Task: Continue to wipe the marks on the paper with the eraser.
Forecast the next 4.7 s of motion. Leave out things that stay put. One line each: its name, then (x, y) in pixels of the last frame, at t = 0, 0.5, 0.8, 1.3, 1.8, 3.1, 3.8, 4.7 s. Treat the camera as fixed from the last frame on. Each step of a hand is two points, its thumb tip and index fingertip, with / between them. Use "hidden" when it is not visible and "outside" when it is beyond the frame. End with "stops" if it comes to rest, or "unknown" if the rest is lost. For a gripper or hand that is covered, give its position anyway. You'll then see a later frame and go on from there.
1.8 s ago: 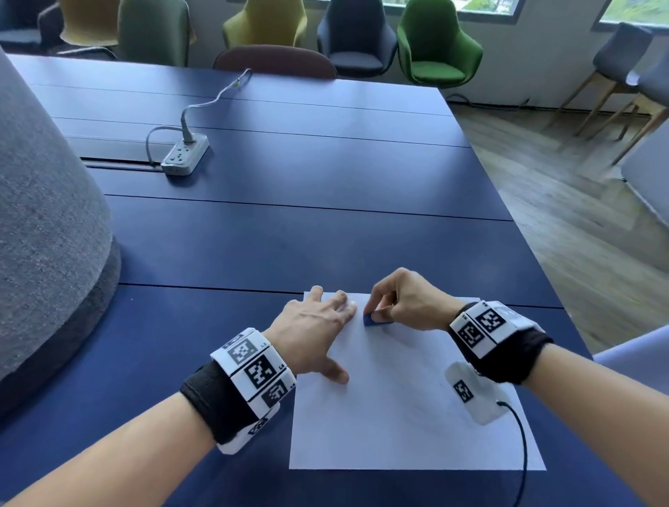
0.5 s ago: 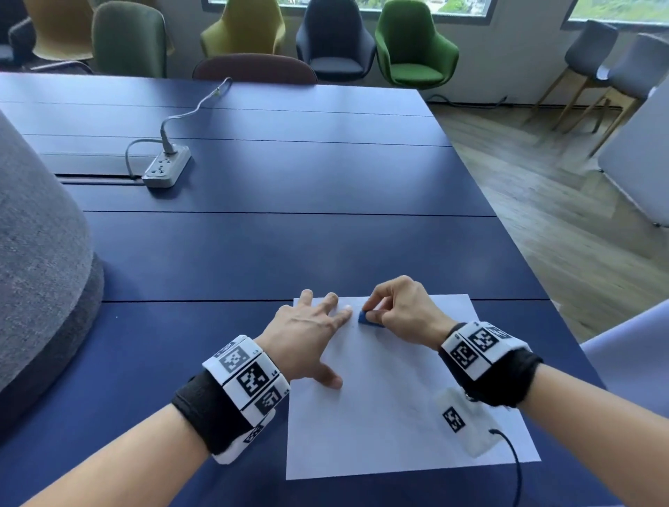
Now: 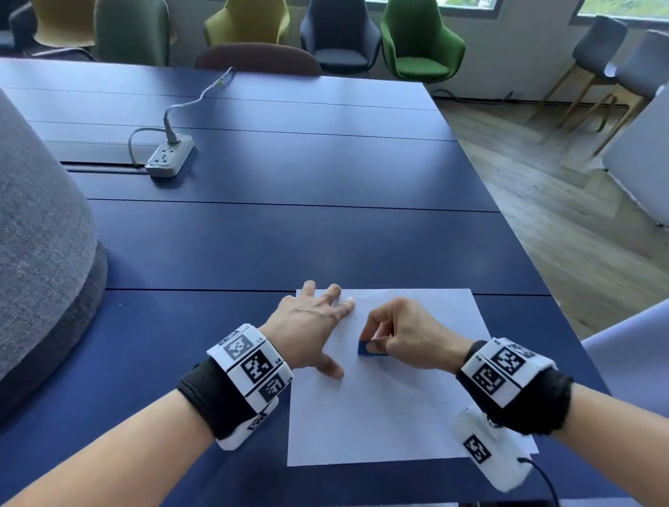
blue eraser: (369, 349) (374, 327) (377, 329) (375, 339) (377, 314) (381, 370) (381, 383) (378, 316)
left hand: (342, 376)/(352, 304) (343, 374)/(358, 303) (343, 373)/(358, 302) (343, 373)/(358, 303) (344, 374)/(359, 302) (344, 373)/(364, 303) stops
right hand: (370, 345)/(363, 347) (379, 326)/(372, 328) (379, 329)/(373, 329) (378, 335)/(371, 337) (379, 312)/(375, 313) (385, 367)/(376, 368) (387, 379)/(375, 379) (380, 314)/(373, 313)

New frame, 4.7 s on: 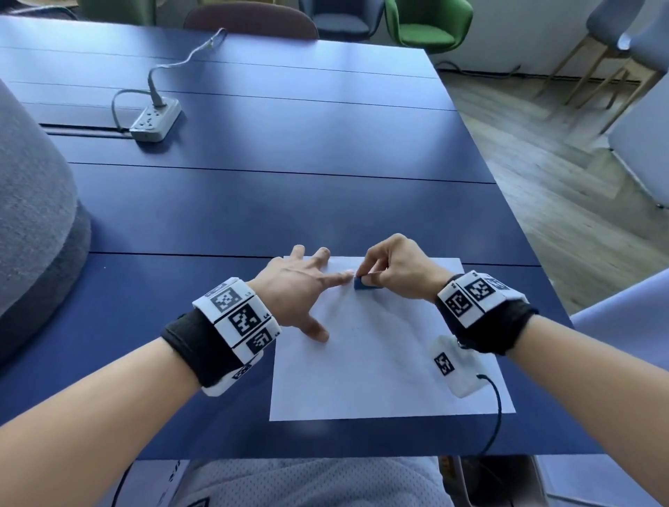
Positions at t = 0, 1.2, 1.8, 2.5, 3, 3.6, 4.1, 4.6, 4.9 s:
blue eraser: (365, 283) (373, 299) (376, 303) (369, 316) (373, 359) (385, 366) (391, 310) (382, 315) (383, 316)
left hand: (330, 337)/(356, 270) (330, 337)/(355, 270) (330, 337)/(355, 269) (329, 338)/(354, 270) (328, 338)/(354, 270) (327, 337)/(352, 270) (338, 352)/(357, 280) (338, 371)/(368, 281) (339, 370)/(368, 280)
right hand: (367, 281)/(359, 280) (376, 294)/(367, 295) (382, 301)/(372, 303) (374, 314)/(364, 316) (379, 351)/(366, 356) (393, 356)/(377, 363) (391, 308)/(386, 305) (386, 315)/(380, 315) (386, 316)/(379, 317)

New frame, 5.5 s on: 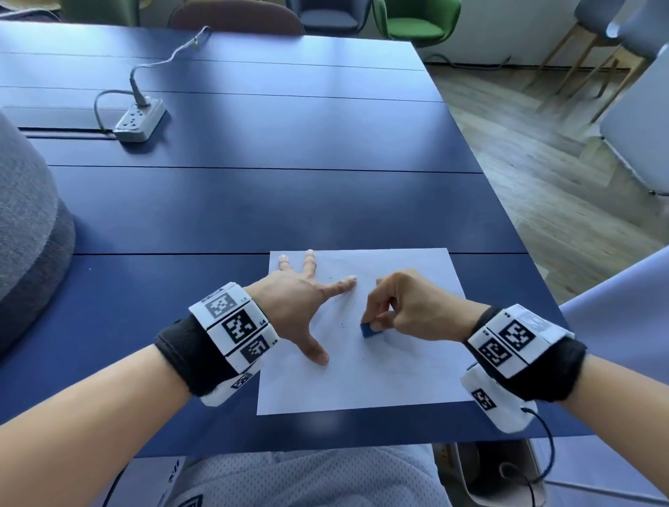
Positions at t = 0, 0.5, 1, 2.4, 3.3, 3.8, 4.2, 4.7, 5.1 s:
blue eraser: (370, 329) (369, 336) (380, 366) (374, 281) (365, 288) (364, 272) (366, 271) (367, 269) (367, 310)
left hand: (327, 364)/(355, 273) (325, 362)/(354, 273) (325, 364)/(354, 273) (320, 366)/(343, 266) (318, 368)/(345, 265) stops
right hand: (375, 326)/(364, 327) (377, 332)/(363, 336) (382, 358)/(370, 363) (373, 278)/(368, 278) (370, 283)/(361, 285) (366, 270)/(360, 272) (368, 271)/(363, 272) (369, 267)/(364, 268) (377, 304)/(364, 309)

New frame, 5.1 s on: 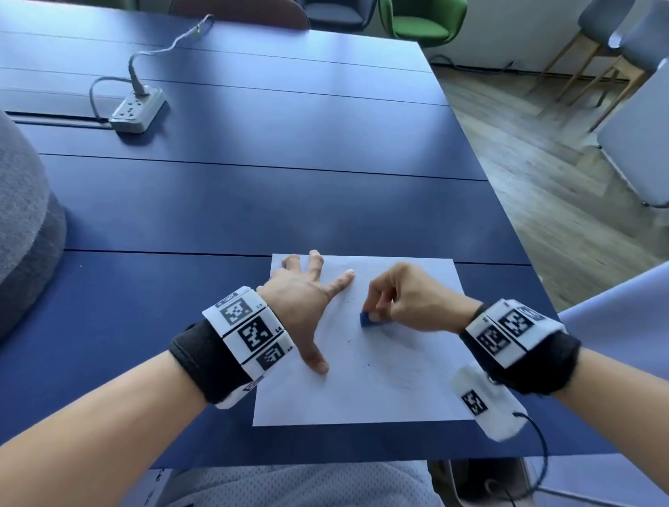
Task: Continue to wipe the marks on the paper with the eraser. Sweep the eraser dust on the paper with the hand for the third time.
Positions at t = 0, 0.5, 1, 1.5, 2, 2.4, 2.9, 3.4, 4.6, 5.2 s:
blue eraser: (370, 319) (369, 324) (375, 367) (384, 369) (384, 368) (435, 361) (453, 363) (441, 375) (449, 382) (442, 374)
left hand: (320, 377)/(351, 268) (320, 374)/(351, 266) (321, 373)/(350, 267) (323, 373)/(351, 267) (321, 374)/(351, 268) (323, 376)/(338, 265) (459, 393)/(410, 353) (396, 389)/(349, 345) (321, 384)/(277, 340) (415, 334)/(400, 279)
right hand: (380, 313)/(367, 318) (376, 320)/(365, 323) (380, 360)/(368, 362) (390, 362)/(381, 368) (390, 360)/(379, 366) (437, 367)/(433, 361) (455, 370)/(447, 361) (440, 379)/(433, 381) (448, 387)/(445, 395) (444, 382)/(433, 366)

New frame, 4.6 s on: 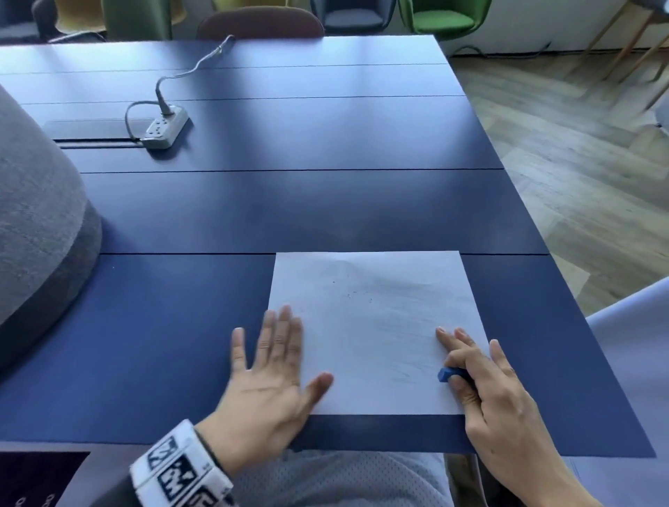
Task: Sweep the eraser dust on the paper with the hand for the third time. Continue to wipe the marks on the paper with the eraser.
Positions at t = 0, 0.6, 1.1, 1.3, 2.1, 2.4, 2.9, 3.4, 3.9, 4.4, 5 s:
blue eraser: (450, 374) (442, 366) (444, 363) (442, 363) (444, 363) (443, 363) (410, 274) (383, 276) (386, 265) (395, 261) (397, 273)
left hand: (320, 373)/(283, 332) (416, 326)/(403, 272) (398, 353)/(384, 294) (399, 348)/(382, 293) (333, 308)/(303, 261) (340, 298)/(315, 254) (372, 330)/(380, 254) (374, 328)/(381, 249) stops
right hand: (450, 379)/(443, 386) (445, 375)/(432, 357) (443, 377)/(435, 355) (442, 376)/(434, 355) (445, 374)/(437, 350) (440, 375)/(435, 352) (410, 282)/(414, 280) (384, 279)/(381, 278) (386, 267)/(384, 267) (395, 264)/(393, 263) (399, 272)/(397, 272)

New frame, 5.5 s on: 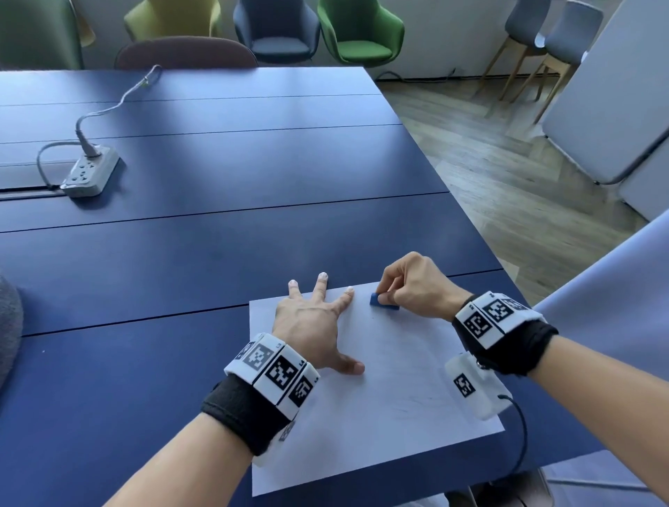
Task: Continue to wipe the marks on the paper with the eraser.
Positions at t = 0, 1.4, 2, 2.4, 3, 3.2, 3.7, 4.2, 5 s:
blue eraser: (382, 301) (389, 312) (370, 327) (373, 310) (378, 304) (371, 319) (380, 322) (389, 314) (393, 318)
left hand: (363, 369)/(355, 284) (365, 372)/(367, 288) stops
right hand: (383, 300)/(380, 301) (391, 310)/(386, 311) (374, 324)/(369, 327) (376, 309)/(373, 310) (376, 301)/(380, 300) (371, 315)/(374, 315) (380, 319)/(383, 318) (389, 312)/(391, 313) (395, 314)/(391, 317)

